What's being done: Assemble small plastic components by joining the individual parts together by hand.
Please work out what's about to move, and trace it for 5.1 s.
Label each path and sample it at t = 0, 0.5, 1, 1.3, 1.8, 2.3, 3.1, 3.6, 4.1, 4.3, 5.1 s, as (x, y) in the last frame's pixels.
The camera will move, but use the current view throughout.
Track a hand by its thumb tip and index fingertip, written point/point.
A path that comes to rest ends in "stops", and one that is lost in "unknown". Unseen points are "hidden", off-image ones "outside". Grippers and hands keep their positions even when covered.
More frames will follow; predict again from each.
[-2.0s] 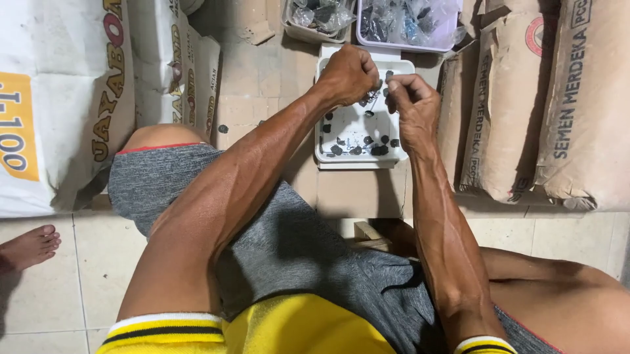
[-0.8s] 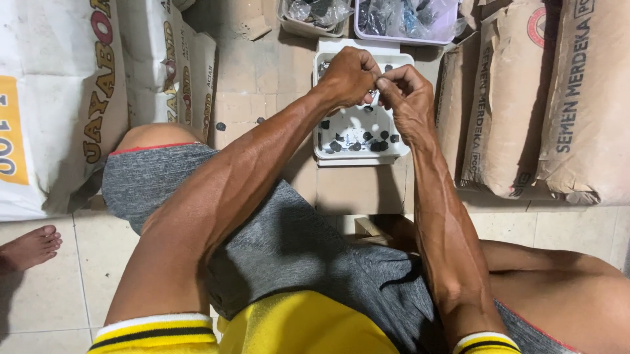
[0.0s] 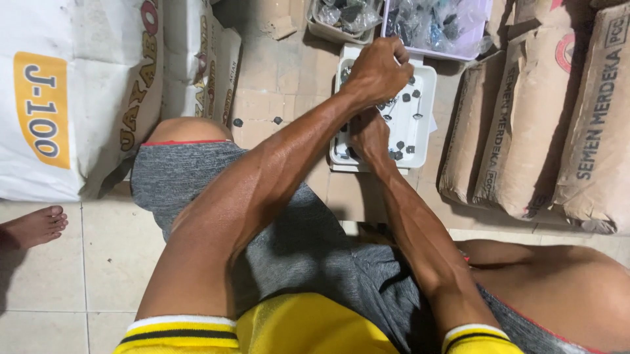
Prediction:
bunch of metal nails: (401, 60) (405, 76) (403, 77) (402, 78) (415, 83) (404, 84) (425, 92) (423, 91) (421, 90) (438, 90) (430, 104)
small black washer: hidden hidden hidden (418, 78) (429, 83) (432, 86) (434, 98) hidden hidden hidden hidden
small black washer: hidden hidden hidden hidden hidden hidden hidden (402, 119) (429, 94) (450, 91) (437, 110)
left hand: (406, 72)/(404, 71) (400, 72)/(401, 79) (385, 79)/(386, 75) (401, 81)/(404, 76) (403, 77)/(401, 89) (410, 80)/(405, 89) (431, 97)/(420, 94) (410, 87)/(404, 73) (416, 96)/(425, 83) (442, 93)/(451, 93) (431, 119)/(451, 94)
right hand: (356, 115)/(356, 118) (424, 69)/(414, 82) (415, 126)/(408, 122) (428, 91)/(423, 80) (431, 85)/(438, 81) (434, 86)/(436, 83) (440, 98)/(438, 88) (396, 123)/(395, 114) (428, 99)/(429, 91) (457, 92)/(456, 85) (439, 111)/(442, 101)

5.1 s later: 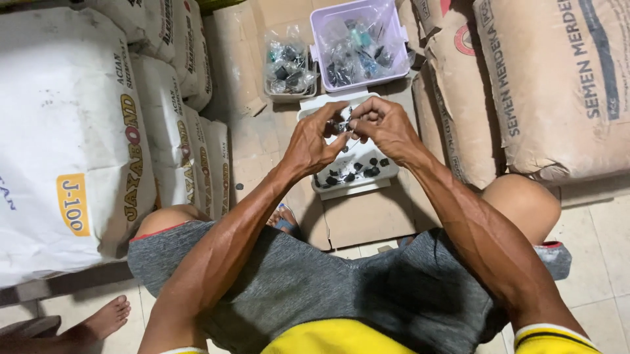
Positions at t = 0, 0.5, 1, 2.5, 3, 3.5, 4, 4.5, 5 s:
left hand: (347, 132)/(352, 109) (333, 137)/(332, 125) (330, 109)/(333, 96) (342, 123)/(341, 118) (326, 117)/(323, 109) (336, 111)/(340, 107) (337, 123)/(343, 122) (337, 124)/(336, 130) (335, 122)/(337, 105)
right hand: (352, 124)/(353, 116) (362, 133)/(357, 131) (345, 137)/(344, 133) (343, 110)/(347, 116) (353, 141)/(350, 142) (353, 139)/(354, 134) (347, 119)/(342, 115) (357, 121)/(355, 110) (350, 115)/(348, 109)

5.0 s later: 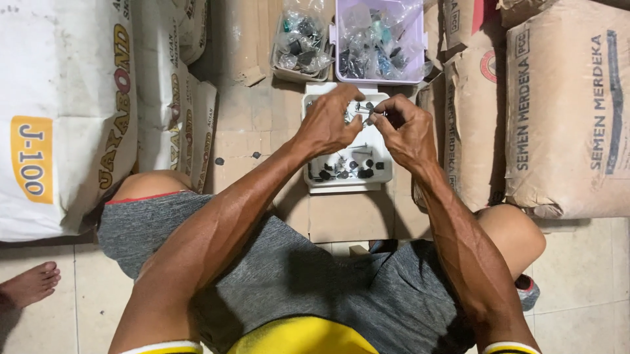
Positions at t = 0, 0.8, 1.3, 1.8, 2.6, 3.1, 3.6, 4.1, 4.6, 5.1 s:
bunch of metal nails: (356, 113) hidden hidden (367, 126) (356, 115) (359, 114) (361, 113) (364, 112) stops
small black washer: hidden (362, 130) (369, 128) (379, 125) (367, 120) hidden hidden hidden hidden hidden
left hand: (360, 119)/(364, 101) (339, 99)/(340, 96) (354, 110)/(355, 102) (359, 128)/(356, 135) (364, 118)/(361, 119) (340, 84)/(338, 84) (363, 89)/(361, 92) (372, 118)/(367, 119) (346, 118)/(340, 113) (363, 79)/(363, 68)
right hand: (376, 115)/(377, 108) (356, 137)/(357, 131) (367, 134)/(367, 131) (374, 131)/(378, 119) (363, 125)/(367, 114) (358, 134)/(360, 131) (334, 115)/(338, 107) (367, 114)/(368, 108) (363, 132)/(363, 120) (355, 124)/(356, 115)

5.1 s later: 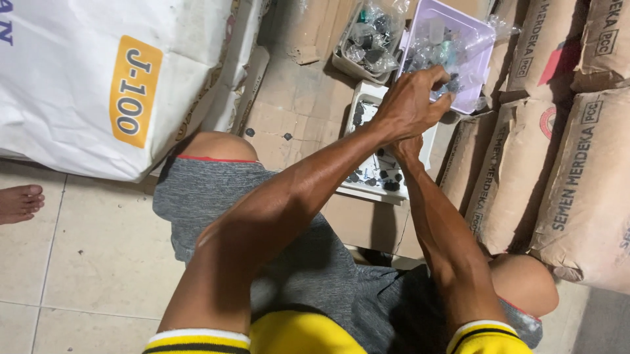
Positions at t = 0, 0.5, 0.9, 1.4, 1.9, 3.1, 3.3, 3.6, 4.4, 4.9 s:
bunch of metal nails: (441, 133) (442, 134) (433, 137) (428, 135) hidden (456, 131) (448, 133) (438, 128) (426, 127) hidden
small black washer: hidden hidden hidden hidden (413, 145) (464, 141) (457, 140) (450, 133) hidden hidden
left hand: (449, 98)/(451, 88) (453, 144)/(442, 129) (446, 145)/(452, 136) (426, 145)/(428, 138) (420, 112)/(419, 106) (464, 141)/(474, 131) (452, 139)/(460, 128) (450, 137)/(450, 129) (433, 132)/(423, 137) (459, 82)/(446, 77)
right hand: (396, 134)/(399, 126) (445, 142)/(449, 131) (442, 151)/(454, 139) (452, 144)/(452, 134) (407, 154)/(405, 149) (468, 147)/(467, 142) (463, 143)/(462, 137) (453, 139)/(450, 133) (427, 142)/(436, 124) (395, 154)/(393, 148)

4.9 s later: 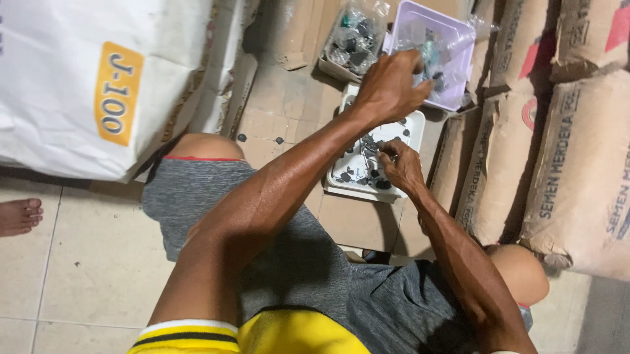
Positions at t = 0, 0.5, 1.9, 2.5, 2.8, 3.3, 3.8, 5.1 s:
bunch of metal nails: hidden hidden (416, 138) hidden hidden hidden (427, 123) (388, 141)
nail with black washer: hidden hidden hidden hidden hidden (415, 128) (431, 129) (440, 144)
left hand: (433, 82)/(422, 78) (416, 150)/(413, 144) (423, 146)/(430, 133) (408, 107)/(405, 108) (420, 81)/(422, 89) (421, 92)/(420, 99) (432, 128)/(426, 119) (391, 146)/(397, 132)
right hand: (381, 154)/(379, 149) (373, 145)/(369, 138) (424, 136)/(427, 131) (386, 154)/(384, 151) (388, 131)/(392, 140) (413, 133)/(415, 134) (421, 144)/(419, 138) (436, 140)/(433, 134)

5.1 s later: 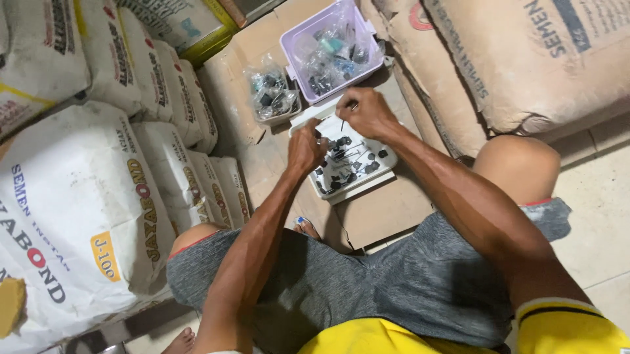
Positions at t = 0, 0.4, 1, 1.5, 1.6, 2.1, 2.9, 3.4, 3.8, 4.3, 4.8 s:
bunch of metal nails: (321, 140) (308, 131) (306, 115) (304, 102) (306, 103) (307, 113) (325, 126) hidden hidden hidden hidden
small black washer: hidden hidden hidden (316, 95) (318, 98) (313, 113) (325, 121) hidden hidden hidden hidden
left hand: (325, 141)/(323, 128) (314, 144)/(316, 129) (304, 160)/(306, 145) (311, 106)/(306, 93) (318, 104)/(315, 96) (309, 111)/(308, 107) (330, 128)/(326, 130) (323, 140)/(324, 131) (320, 141)/(319, 134) (316, 130)/(315, 139) (308, 129)/(312, 132)
right hand: (341, 112)/(337, 110) (349, 133)/(345, 129) (350, 122)/(349, 120) (322, 102)/(322, 101) (325, 109)/(325, 106) (321, 116)/(317, 117) (329, 127)/(330, 120) (349, 133)/(346, 130) (358, 176)/(352, 174) (338, 142)/(334, 141) (345, 149)/(340, 145)

